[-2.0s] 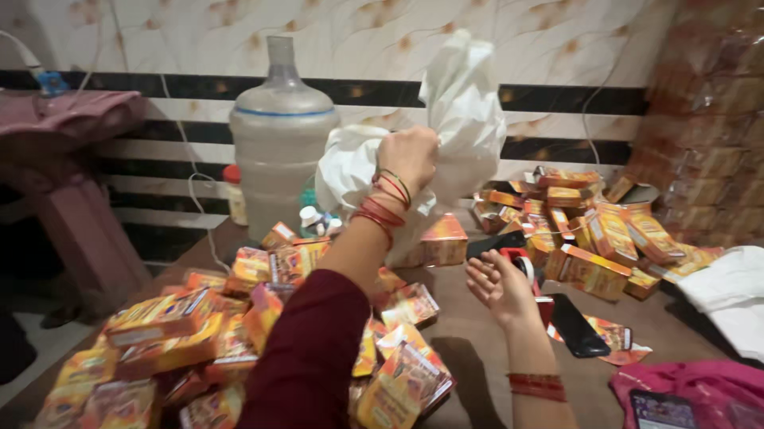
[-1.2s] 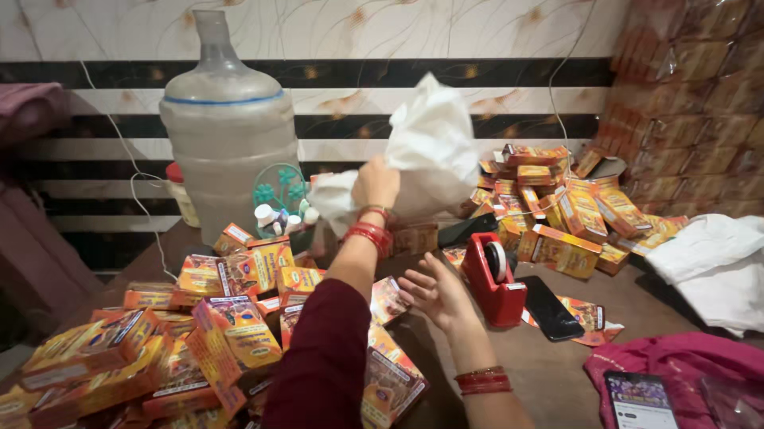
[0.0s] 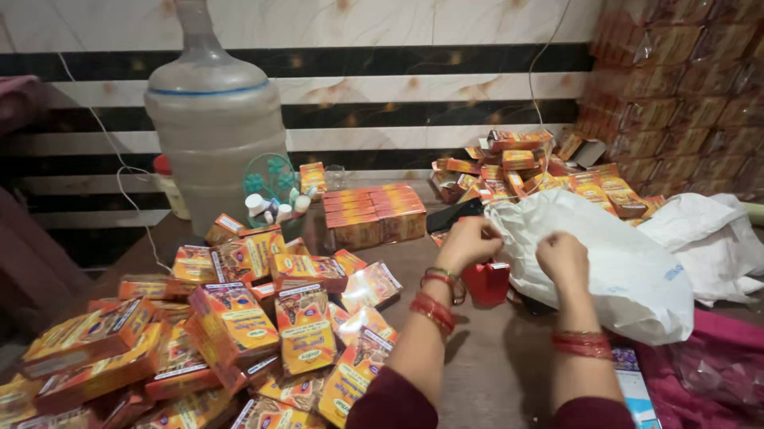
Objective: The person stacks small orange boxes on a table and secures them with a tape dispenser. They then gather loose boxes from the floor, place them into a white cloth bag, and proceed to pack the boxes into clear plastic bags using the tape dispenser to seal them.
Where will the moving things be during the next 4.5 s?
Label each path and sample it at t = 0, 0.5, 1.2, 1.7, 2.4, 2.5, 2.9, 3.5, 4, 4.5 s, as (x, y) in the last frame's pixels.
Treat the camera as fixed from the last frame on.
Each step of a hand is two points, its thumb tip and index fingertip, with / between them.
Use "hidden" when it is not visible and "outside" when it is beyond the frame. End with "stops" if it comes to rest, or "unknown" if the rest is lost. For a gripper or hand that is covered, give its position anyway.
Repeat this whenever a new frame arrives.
white plastic carrier bag: (599, 262) (582, 286) stops
clear plastic bag: hidden hidden (456, 180) (424, 272) (393, 232) (396, 238) (410, 258) (398, 237) (415, 264) (451, 208)
left hand: (499, 243)/(498, 239) (485, 259)/(482, 256) (453, 223)/(412, 186) (370, 263)/(362, 231) (314, 215)/(323, 214) (319, 220)/(327, 217) (353, 243)/(364, 243) (278, 228)/(289, 237) (303, 212)/(305, 217) (381, 142)/(381, 143)
right hand: (546, 243)/(548, 246) (538, 268)/(543, 266) (486, 199)/(496, 180) (474, 205)/(449, 195) (458, 266)/(457, 195) (446, 248)/(457, 183) (408, 238)/(401, 228) (489, 224)/(476, 226) (501, 233)/(499, 233) (520, 226)/(516, 229)

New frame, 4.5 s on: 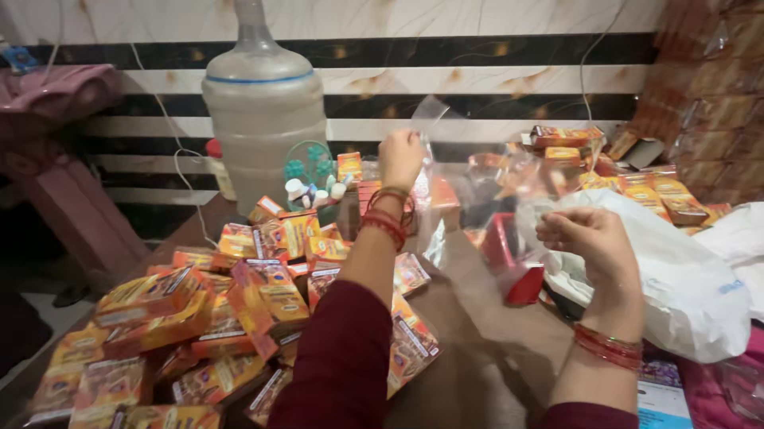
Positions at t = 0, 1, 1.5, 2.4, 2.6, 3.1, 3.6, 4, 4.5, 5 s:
clear plastic bag: (483, 197) (502, 209) (508, 245) (521, 294) (497, 262) (444, 230) (456, 274) (468, 288) (443, 303) (398, 357)
small orange box: (408, 274) (408, 274) (408, 274) (408, 274) (408, 274) (408, 274) (403, 275) (393, 236) (365, 210) (340, 231)
left hand: (417, 130)/(417, 130) (472, 190)/(474, 186) (501, 213)/(512, 189) (491, 222)/(471, 192) (448, 182)/(449, 181) (398, 168)/(400, 170) (406, 263)/(400, 251) (418, 229)/(406, 222) (386, 195)/(374, 160) (375, 203)/(384, 191)
right hand: (554, 217)/(550, 220) (529, 226)/(539, 223) (512, 236)/(501, 217) (456, 229)/(517, 183) (444, 238)/(501, 179) (453, 294)/(444, 255) (463, 315)/(443, 294) (456, 293)/(445, 270) (460, 248)/(455, 260) (447, 213)/(438, 214)

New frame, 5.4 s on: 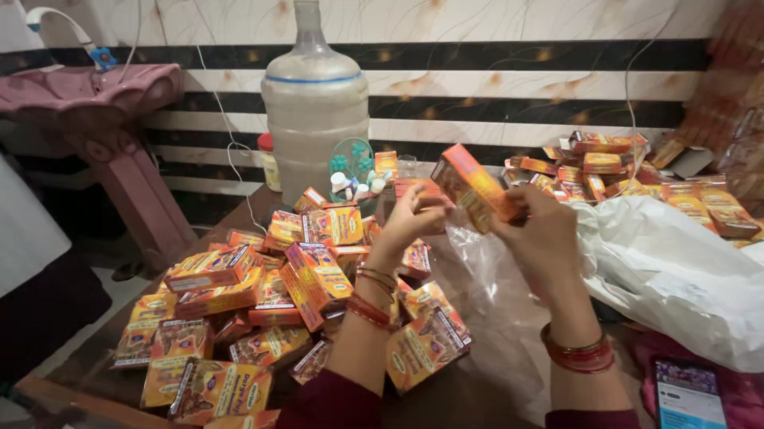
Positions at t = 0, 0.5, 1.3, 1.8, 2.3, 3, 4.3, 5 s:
small orange box: (473, 188) (476, 209) (499, 184) (471, 175) (449, 180) (353, 198) (484, 192) (347, 198)
small orange box: (423, 299) (436, 304) (432, 193) (454, 181) (414, 209) (394, 220) (475, 215) (426, 221)
small orange box: (426, 347) (426, 347) (426, 347) (426, 347) (426, 347) (426, 347) (441, 313) (396, 238)
left hand: (444, 213)/(435, 187) (429, 312)/(422, 289) (419, 204)/(406, 190) (448, 210)/(440, 200) (428, 207)/(394, 180) (406, 198)/(402, 184) (448, 283)/(433, 286) (399, 205)/(415, 202)
right hand: (490, 220)/(508, 199) (486, 228)/(497, 216) (510, 210)/(529, 212) (484, 214)/(505, 204) (477, 212)/(493, 176) (431, 248)/(433, 209) (486, 226)/(516, 197) (428, 244)/(460, 211)

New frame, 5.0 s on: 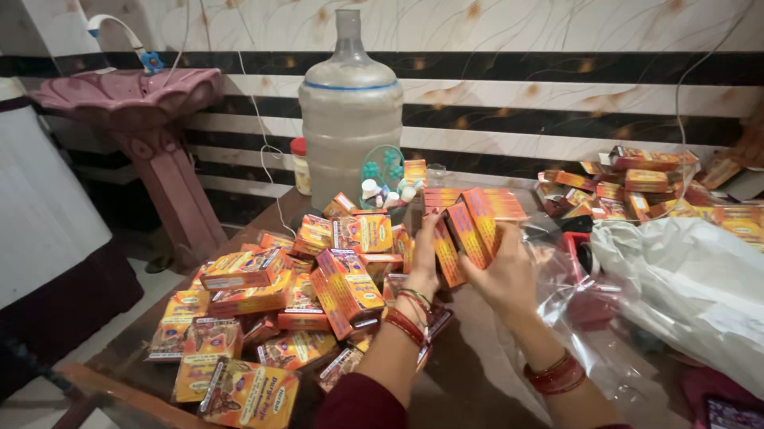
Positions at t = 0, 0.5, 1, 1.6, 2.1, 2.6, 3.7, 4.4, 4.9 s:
clear plastic bag: (567, 310) (567, 310) (567, 310) (567, 310) (567, 310) (573, 269) (539, 230) (544, 265) (539, 258)
small orange box: (487, 219) (475, 228) (478, 222) (511, 220) (686, 216) (681, 239) (711, 237) (589, 266) (571, 263)
small orange box: (468, 232) (459, 237) (455, 235) (492, 229) (663, 220) (662, 240) (694, 239) (582, 273) (559, 272)
small orange box: (446, 250) (444, 247) (441, 240) (477, 232) (627, 221) (641, 241) (675, 241) (575, 282) (548, 280)
left hand: (433, 213)/(449, 212) (445, 220)/(447, 221) (447, 223)/(448, 224) (482, 215)/(471, 207) (654, 367)/(643, 321) (562, 295)/(561, 273) (544, 260)/(564, 245) (526, 282)/(534, 240) (547, 307)/(573, 260)
right hand: (463, 256)/(499, 224) (443, 273)/(484, 216) (440, 276)/(463, 222) (474, 270)/(522, 211) (651, 246)/(701, 208) (686, 261)/(695, 217) (754, 275)/(734, 215) (620, 289)/(604, 251) (544, 306)/(550, 248)

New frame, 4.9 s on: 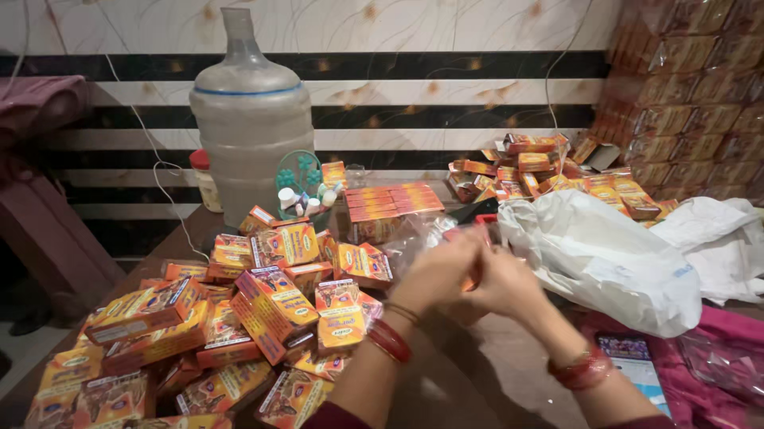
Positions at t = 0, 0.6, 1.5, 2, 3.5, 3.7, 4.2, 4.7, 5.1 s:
clear plastic bag: (436, 250) (463, 267) (487, 283) (473, 279) (477, 273) (478, 276) (481, 274) (497, 285) (497, 285)
small orange box: (481, 244) (468, 243) (474, 245) (470, 247) (461, 237) stops
small orange box: (472, 253) (456, 253) (462, 251) (457, 253) (449, 243) stops
small orange box: (464, 262) (446, 262) (453, 258) (446, 261) (437, 251) stops
small orange box: (363, 263) (363, 263) (363, 263) (363, 263) (363, 263) (363, 263) (382, 268) (416, 242) (482, 246)
left hand: (463, 289)/(479, 242) (517, 334)/(551, 311) (425, 275)/(426, 278) (409, 281)/(413, 278) (392, 244)/(394, 244) (397, 258)/(398, 250) (404, 284)/(373, 253) (431, 264)/(413, 216) (481, 287)/(457, 217)
right hand: (461, 288)/(459, 233) (446, 285)/(471, 248) (454, 282)/(475, 254) (454, 286)/(472, 273) (468, 307)/(456, 304) (470, 304)/(460, 306) (496, 310)/(480, 296) (558, 321)/(548, 314) (505, 273)/(502, 243)

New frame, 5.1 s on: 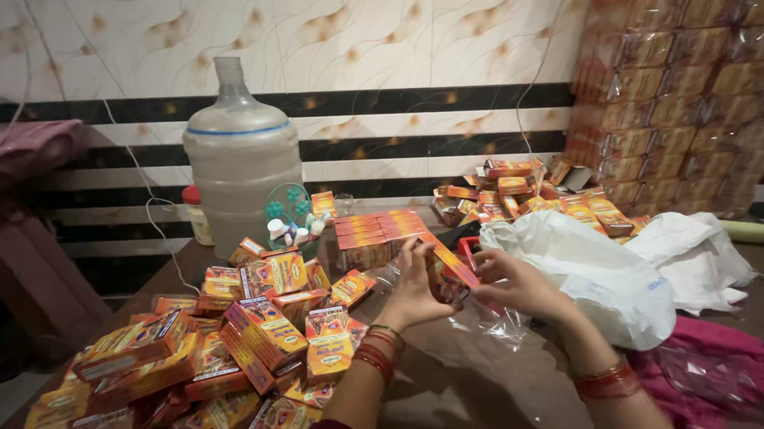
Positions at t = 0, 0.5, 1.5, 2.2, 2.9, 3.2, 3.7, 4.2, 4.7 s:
clear plastic bag: (472, 307) (472, 307) (429, 285) (425, 288) (424, 288) (423, 300) stops
small orange box: (446, 267) (454, 288) (481, 291) (416, 294) (394, 282) (394, 282) (394, 282) (394, 282) hidden
small orange box: (328, 342) (328, 342) (328, 342) (328, 342) (328, 342) (328, 342) (338, 345) (357, 354) (404, 271)
left hand: (457, 307)/(430, 241) (432, 288)/(461, 258) (487, 330)/(489, 300) (486, 338)/(483, 288) (454, 332)/(464, 292) (335, 339)/(335, 308) (347, 345)/(331, 318) (366, 347)/(351, 327) (394, 282)/(389, 259)
right hand: (478, 292)/(475, 264) (475, 289)/(467, 251) (487, 302)/(479, 282) (457, 303)/(459, 284) (455, 320)/(443, 306) (493, 313)/(485, 291) (496, 299)/(486, 269) (459, 312)/(449, 280) (439, 312)/(432, 275)

